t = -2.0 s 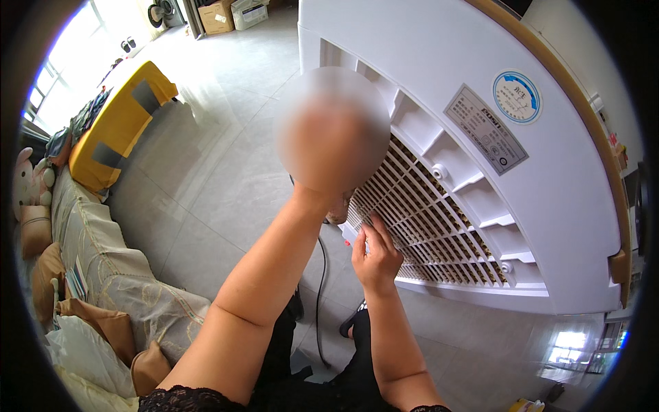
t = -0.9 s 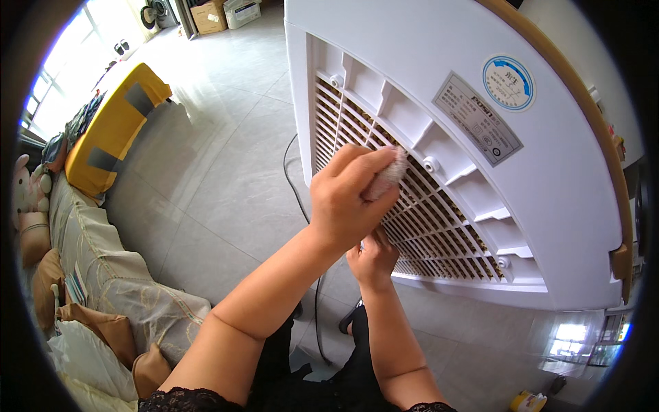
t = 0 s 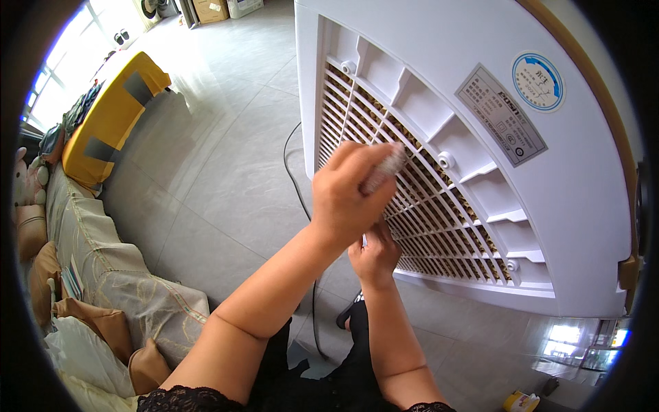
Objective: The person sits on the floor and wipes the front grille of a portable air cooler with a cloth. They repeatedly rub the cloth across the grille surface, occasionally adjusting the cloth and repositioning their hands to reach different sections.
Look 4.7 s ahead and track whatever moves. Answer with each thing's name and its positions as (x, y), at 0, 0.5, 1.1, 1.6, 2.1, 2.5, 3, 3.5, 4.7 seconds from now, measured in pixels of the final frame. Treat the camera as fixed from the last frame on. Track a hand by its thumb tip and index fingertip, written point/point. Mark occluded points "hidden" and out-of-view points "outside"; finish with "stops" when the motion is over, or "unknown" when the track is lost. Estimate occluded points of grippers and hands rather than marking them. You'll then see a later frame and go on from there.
pinkish-grey cleaning cloth: (383, 171) (384, 173) (354, 148) (381, 179) (357, 155) (352, 165) (357, 207) (336, 243) (361, 191)
left hand: (381, 172)/(383, 148) (389, 173)/(386, 157) (370, 159)/(360, 150) (382, 175)/(374, 164) (366, 159)/(356, 152) (362, 161)/(361, 168) (364, 181)/(367, 185) (342, 222)/(350, 217) (373, 167)/(374, 174)
right hand: (360, 222)/(359, 223) (360, 225)/(360, 221) (360, 223)/(362, 224) (360, 223)/(361, 220) (362, 222)/(362, 219) (359, 225)/(362, 218) (362, 224)/(367, 212) (366, 235)/(376, 221) (373, 224)/(378, 215)

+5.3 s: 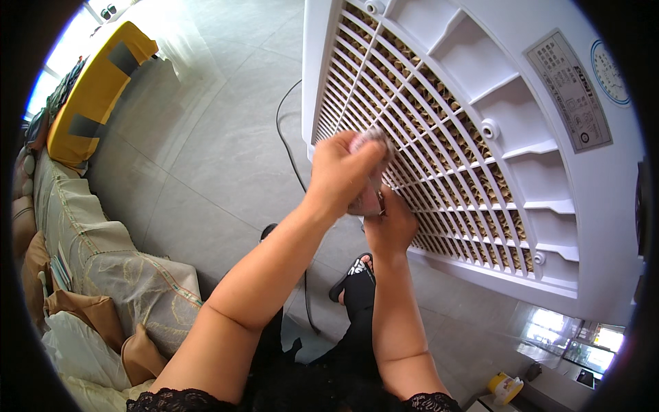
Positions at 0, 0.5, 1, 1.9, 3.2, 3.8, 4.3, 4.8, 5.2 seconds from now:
pinkish-grey cleaning cloth: (371, 173) (378, 173) (364, 174) (365, 180) (371, 177) (354, 168) (366, 177) (360, 175) (348, 173)
left hand: (374, 143)/(374, 151) (385, 143)/(380, 151) (369, 146)/(368, 153) (377, 146)/(377, 150) (372, 151)/(373, 160) (356, 135)/(358, 141) (369, 157)/(369, 163) (360, 152)/(360, 156) (354, 155)/(355, 157)
right hand: (370, 197)/(376, 187) (368, 201)/(376, 189) (367, 198)/(373, 192) (369, 197)/(371, 194) (368, 199)/(371, 197) (369, 198)/(370, 201) (364, 200)/(368, 205) (364, 213)/(370, 213) (370, 206)/(381, 193)

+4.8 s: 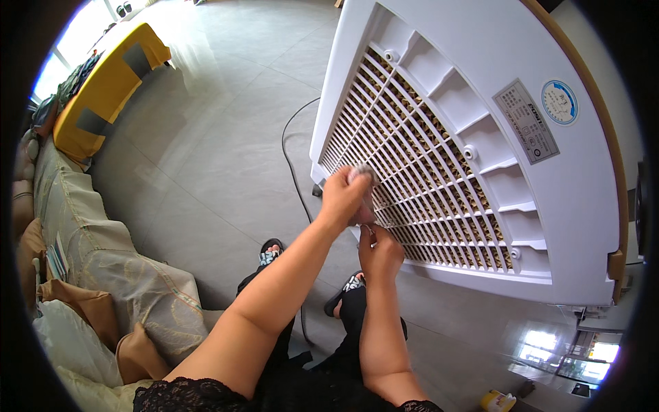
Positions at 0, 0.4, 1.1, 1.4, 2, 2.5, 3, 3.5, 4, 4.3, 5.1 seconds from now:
pinkish-grey cleaning cloth: (364, 194) (353, 191) (358, 196) (361, 204) (360, 199) (352, 197) (358, 204) (354, 197) (358, 205) (358, 210) (343, 199)
left hand: (365, 174)/(364, 177) (359, 176)/(359, 178) (362, 170)/(363, 174) (365, 176)/(367, 181) (359, 174)/(362, 180) (361, 177)/(362, 182) (362, 179)/(363, 185) (355, 173)/(359, 179) (360, 179)/(360, 184) (359, 186)/(359, 192) (348, 178)/(350, 185)
right hand: (365, 228)/(370, 228) (370, 222)/(380, 211) (366, 225)/(375, 217) (366, 224)/(374, 218) (361, 225)/(372, 219) (373, 221)/(381, 213) (375, 216)/(380, 202) stops

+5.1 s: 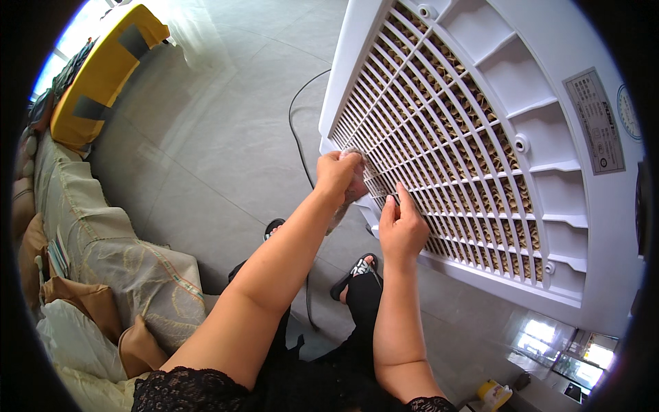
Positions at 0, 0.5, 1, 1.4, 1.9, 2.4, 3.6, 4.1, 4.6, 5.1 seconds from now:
pinkish-grey cleaning cloth: (355, 181) (367, 185) (358, 189) (361, 179) (359, 169) (362, 190) (363, 191) (361, 197) (354, 200) (340, 183)
left hand: (361, 158)/(364, 165) (371, 167)/(370, 171) (361, 165)/(361, 170) (359, 163)/(355, 160) (362, 171)/(364, 163) (367, 168)/(368, 172) (367, 169)/(366, 171) (365, 174)/(365, 176) (366, 180)/(363, 182) (332, 156)/(338, 161)
right hand: (391, 199)/(399, 185) (390, 199)/(398, 185) (391, 201)/(400, 184) (390, 200)/(400, 184) (388, 200)/(399, 184) (388, 202)/(398, 186) (385, 203)/(399, 183) (387, 203)/(400, 185) (388, 201)/(398, 185) (375, 165)/(364, 168)

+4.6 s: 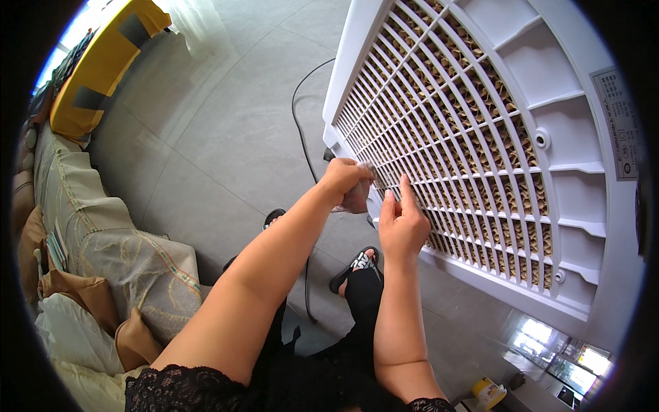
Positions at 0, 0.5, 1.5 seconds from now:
pinkish-grey cleaning cloth: (356, 192) (341, 175) (342, 178)
left hand: (369, 172)/(366, 173) (334, 145)/(340, 151) (345, 147)/(348, 154)
right hand: (391, 195)/(403, 178) (379, 156)/(367, 159) (372, 183)/(364, 190)

